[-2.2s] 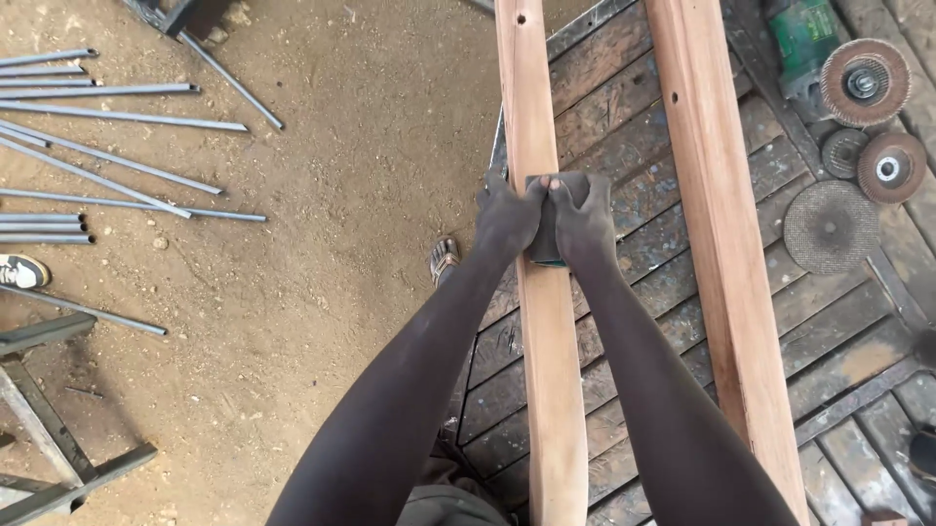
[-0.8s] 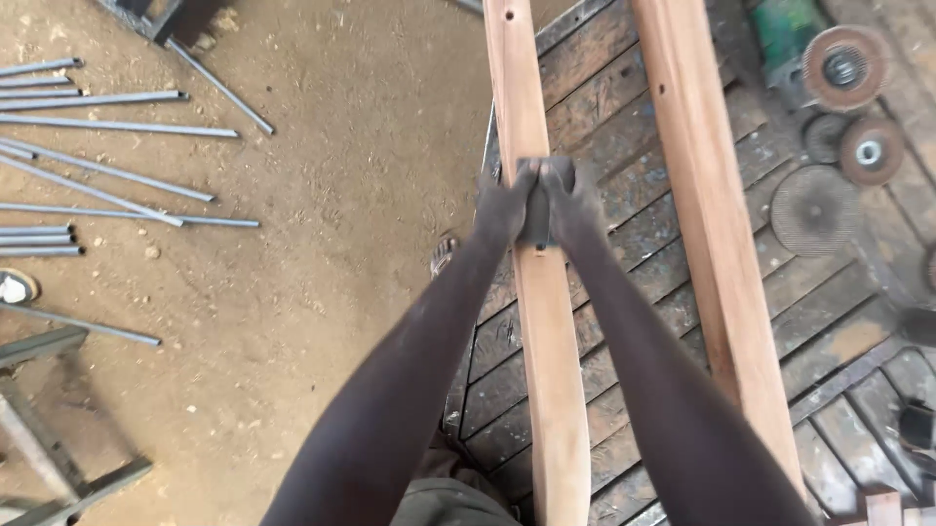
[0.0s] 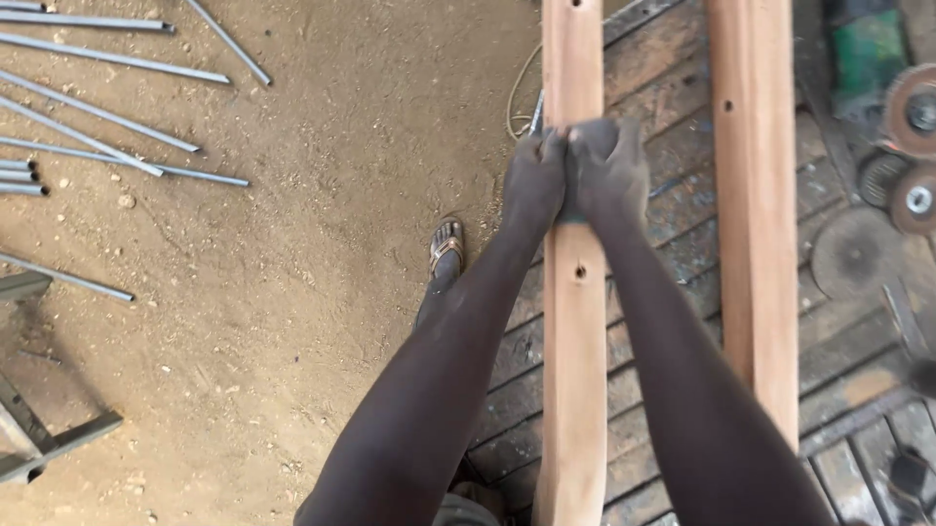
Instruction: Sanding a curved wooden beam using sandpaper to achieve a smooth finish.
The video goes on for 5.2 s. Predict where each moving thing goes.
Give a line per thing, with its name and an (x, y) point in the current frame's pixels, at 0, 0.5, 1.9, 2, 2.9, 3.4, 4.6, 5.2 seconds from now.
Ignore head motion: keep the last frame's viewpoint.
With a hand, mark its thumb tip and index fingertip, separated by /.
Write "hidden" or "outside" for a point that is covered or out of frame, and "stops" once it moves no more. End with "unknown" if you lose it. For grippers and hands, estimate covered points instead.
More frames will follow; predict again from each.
dark gray sandpaper: (572, 174) (574, 148) (585, 340) (588, 371) (590, 390) (603, 319) (583, 229) (576, 268)
curved wooden beam: (575, 263) (574, 256) (583, 283) (584, 310) (585, 331) (589, 261) (584, 289) (580, 322)
left hand: (563, 125)/(559, 148) (564, 100)/(559, 135) (572, 298)/(555, 289) (574, 331)/(557, 319) (575, 352)/(553, 338) (598, 279)/(557, 282) (573, 182)/(557, 202) (568, 224)/(562, 242)
right hand: (579, 133)/(610, 127) (576, 109)/(610, 97) (588, 310)/(622, 293) (589, 346)/(625, 322) (594, 356)/(620, 327) (615, 280)/(639, 264) (590, 185)/(623, 174) (577, 236)/(613, 213)

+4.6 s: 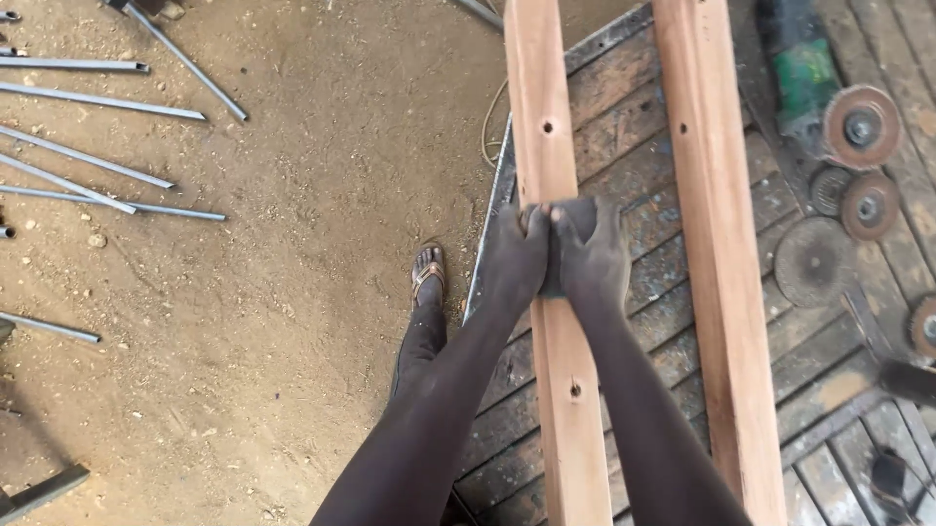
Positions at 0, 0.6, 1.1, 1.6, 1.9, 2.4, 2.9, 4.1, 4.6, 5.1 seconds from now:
dark gray sandpaper: (556, 248) (551, 287) (555, 226) (554, 302) (567, 403) (561, 316) (547, 131) (568, 340) (570, 326) (551, 94)
curved wooden beam: (560, 307) (558, 340) (559, 295) (557, 346) (561, 345) (561, 343) (554, 236) (560, 292) (562, 311) (553, 218)
left hand: (543, 204)/(529, 223) (540, 244)/(536, 262) (540, 182)/(539, 203) (539, 265)/(532, 279) (548, 365)/(543, 373) (545, 278)/(539, 299) (533, 85)/(518, 111) (562, 307)/(541, 314) (571, 282)/(529, 274) (546, 47)/(507, 68)
right hand: (559, 207)/(590, 195) (549, 256)/(583, 232) (556, 189)/(589, 176) (553, 270)/(584, 251) (567, 370)/(599, 348) (564, 285)/(596, 264) (546, 92)/(579, 84) (570, 317)/(597, 305) (584, 296)/(615, 294) (551, 56)/(592, 58)

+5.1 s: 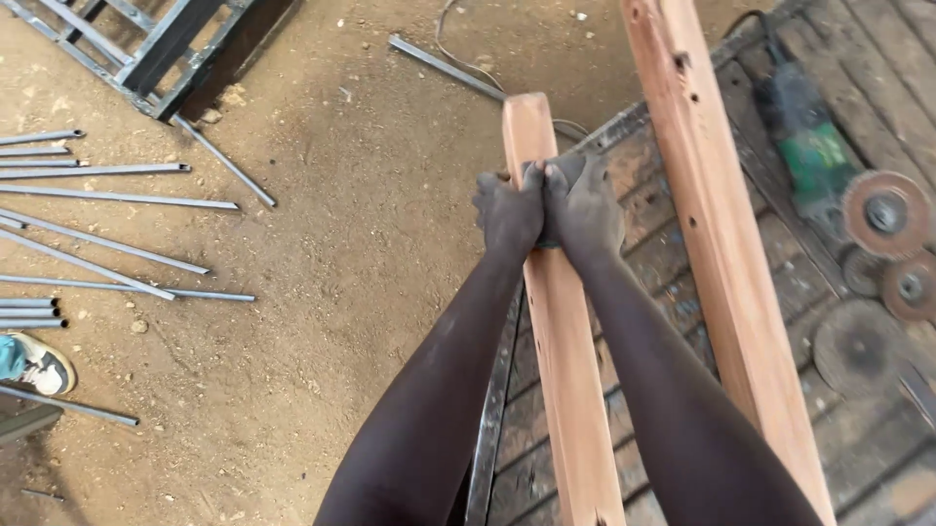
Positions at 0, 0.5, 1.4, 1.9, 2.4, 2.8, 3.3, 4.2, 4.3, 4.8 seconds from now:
dark gray sandpaper: (550, 202) (534, 137) outside (565, 351) (526, 146) (527, 202) (561, 317) (574, 400) (579, 413) (585, 437)
curved wooden beam: (562, 321) (554, 311) (580, 481) (573, 408) (552, 297) (555, 342) (554, 437) (568, 467) (573, 474) (580, 496)
left hand: (539, 164)/(506, 180) (523, 97)/(482, 117) outside/(553, 514) (547, 314)/(521, 320) (516, 105)/(494, 97) (509, 163)/(509, 150) (543, 276)/(533, 264) (530, 375)/(530, 376) (544, 368)/(533, 355) (577, 280)/(588, 269)
right hand: (546, 169)/(588, 163) (532, 104)/(567, 101) outside (564, 313)/(600, 295) (525, 111)/(553, 94) (524, 172)/(546, 155) (546, 298)/(578, 268) (583, 375)/(599, 344) (591, 390)/(605, 357) (594, 419)/(611, 382)

